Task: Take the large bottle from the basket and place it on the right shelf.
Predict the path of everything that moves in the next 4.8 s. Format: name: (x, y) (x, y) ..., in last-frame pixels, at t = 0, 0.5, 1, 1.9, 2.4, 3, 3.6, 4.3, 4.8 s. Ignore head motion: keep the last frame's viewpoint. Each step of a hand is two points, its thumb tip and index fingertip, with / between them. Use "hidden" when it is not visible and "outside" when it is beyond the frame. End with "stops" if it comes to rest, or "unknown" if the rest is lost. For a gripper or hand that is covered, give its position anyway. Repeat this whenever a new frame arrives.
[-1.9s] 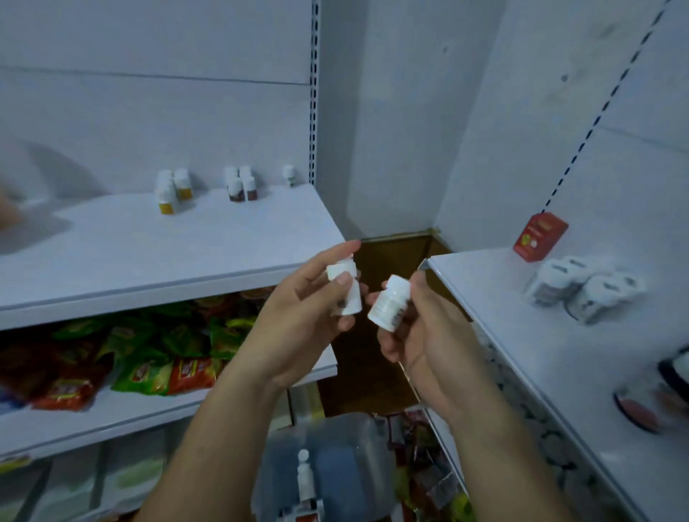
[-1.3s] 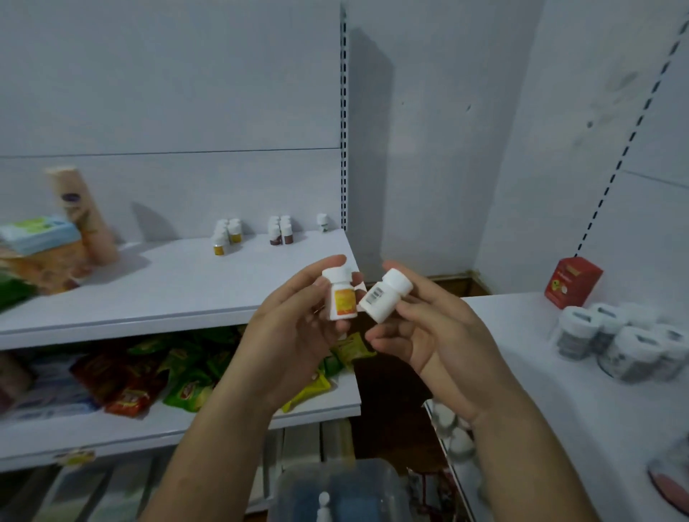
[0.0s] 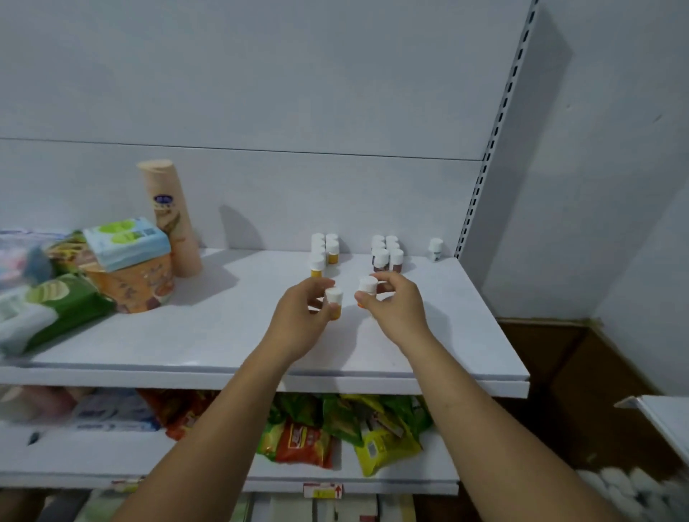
small white bottle with yellow label: (333, 303) (331, 283) (333, 270) stops
small white bottle with yellow label: (366, 291) (337, 262) (333, 253) stops
left hand: (336, 303)/(334, 283) (335, 289)/(331, 275) (335, 285)/(342, 273) (325, 286)/(325, 265) (324, 285)/(323, 265) (375, 307)/(352, 261) (489, 514)/(455, 448) outside outside
right hand: (356, 293)/(368, 278) (331, 267)/(336, 260) (351, 277)/(344, 272) (335, 271)/(334, 260) (334, 277)/(335, 268) (393, 308)/(408, 257) outside/(505, 458) outside outside

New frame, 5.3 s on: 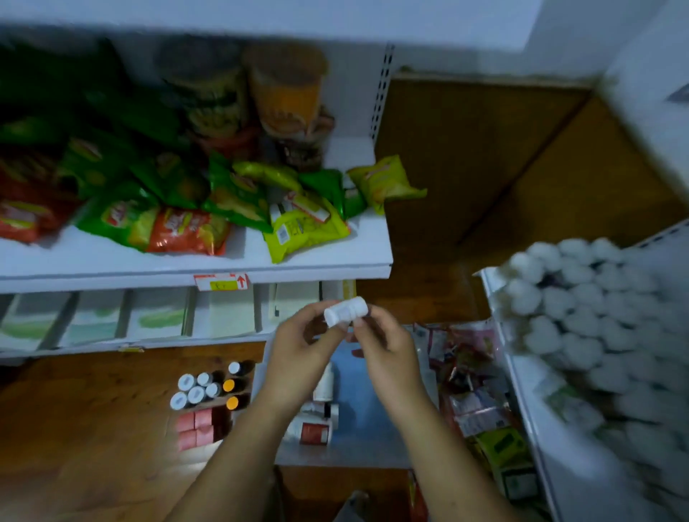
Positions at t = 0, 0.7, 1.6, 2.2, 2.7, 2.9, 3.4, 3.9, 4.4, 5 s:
small white bottle with green label: (346, 312) hidden hidden outside outside outside outside outside stops

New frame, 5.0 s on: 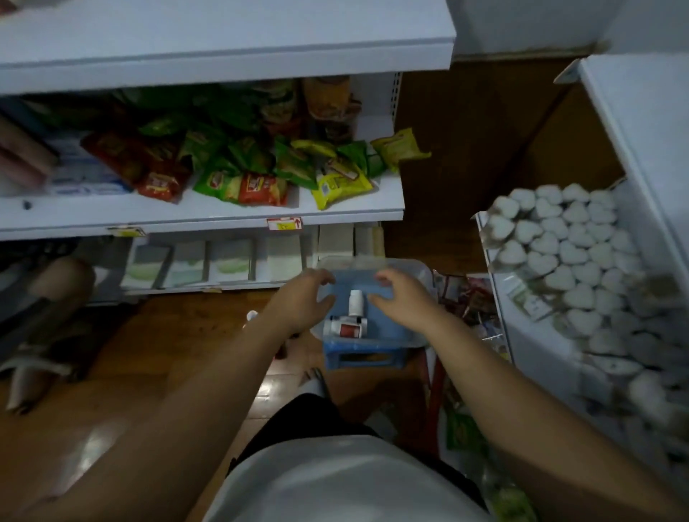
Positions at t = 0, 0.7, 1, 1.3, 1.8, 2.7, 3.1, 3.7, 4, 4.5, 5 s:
white bottle with shiny red label: (344, 329) (353, 332) (353, 319) (350, 258) (438, 131) outside outside outside outside outside outside
large dark bottle with white cap and pink label: (353, 321) (361, 325) (366, 324) (371, 282) (522, 141) outside outside outside outside outside outside
left hand: (336, 296)/(334, 280) (352, 335)/(353, 323) (354, 322)/(350, 315) (351, 248)/(354, 251) (426, 106)/(471, 119) outside outside outside outside outside outside
right hand: (370, 297)/(376, 277) (359, 339)/(361, 329) (355, 337)/(356, 328) (376, 286)/(377, 269) (578, 92)/(518, 103) outside outside outside outside outside outside

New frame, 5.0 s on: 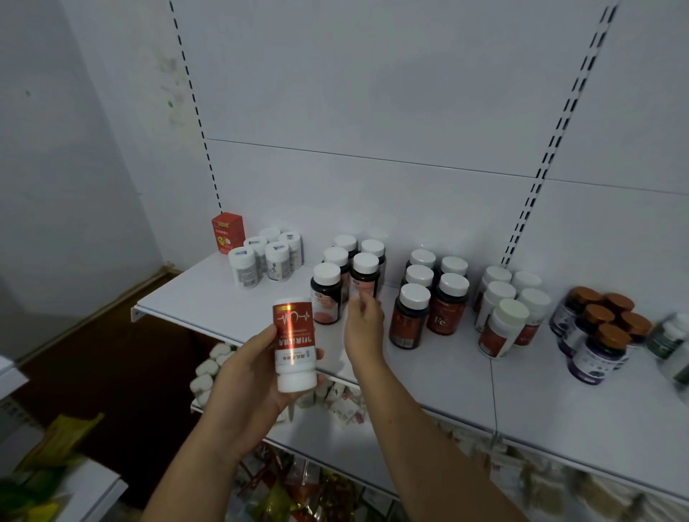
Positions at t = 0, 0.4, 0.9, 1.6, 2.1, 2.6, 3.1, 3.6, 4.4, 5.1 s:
white bottle with shiny red label: (294, 344) (359, 334) (495, 335) (570, 355) (546, 336) (550, 332) stops
left hand: (280, 331)/(307, 325) (356, 321)/(348, 302) (487, 338)/(468, 297) (523, 355)/(526, 336) (522, 367)/(511, 332) (521, 360)/(514, 328) (447, 298)/(418, 240) outside/(29, 486) outside outside
right hand: (355, 298)/(351, 292) (394, 320)/(387, 298) (493, 369)/(508, 346) (548, 378)/(563, 353) (528, 356)/(534, 337) (533, 354)/(561, 324) (456, 309)/(454, 256) outside/(106, 458) outside outside

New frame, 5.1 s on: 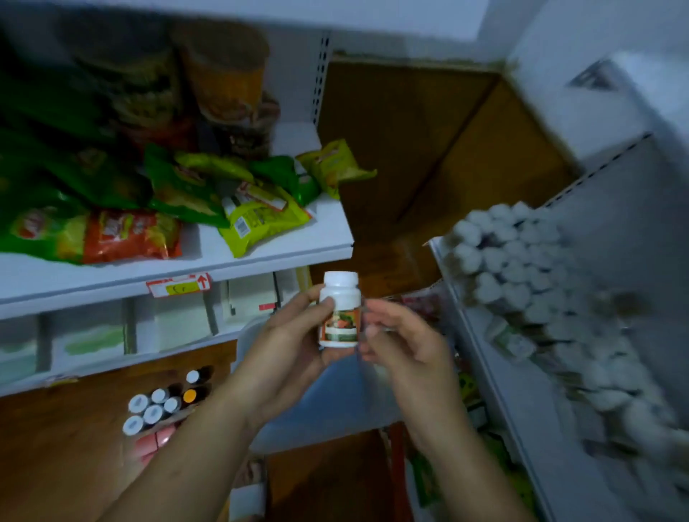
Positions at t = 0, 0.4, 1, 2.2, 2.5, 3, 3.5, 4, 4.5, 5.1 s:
white bottle with orange and green label: (340, 309) outside hidden hidden hidden hidden hidden hidden hidden hidden
left hand: (332, 301)/(348, 293) outside unknown
right hand: (368, 325)/(362, 305) outside unknown

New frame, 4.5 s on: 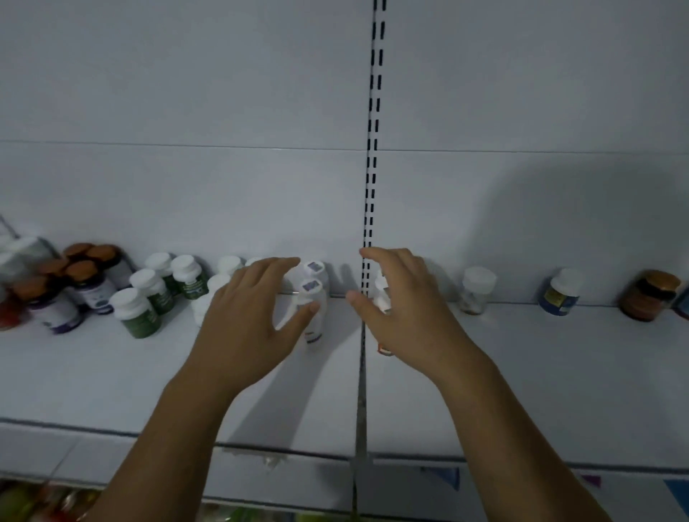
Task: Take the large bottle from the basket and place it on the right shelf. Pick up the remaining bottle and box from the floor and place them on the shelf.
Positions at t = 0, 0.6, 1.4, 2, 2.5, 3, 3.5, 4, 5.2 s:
left hand: (315, 303)/(298, 262) outside unknown
right hand: (352, 292)/(361, 252) outside unknown

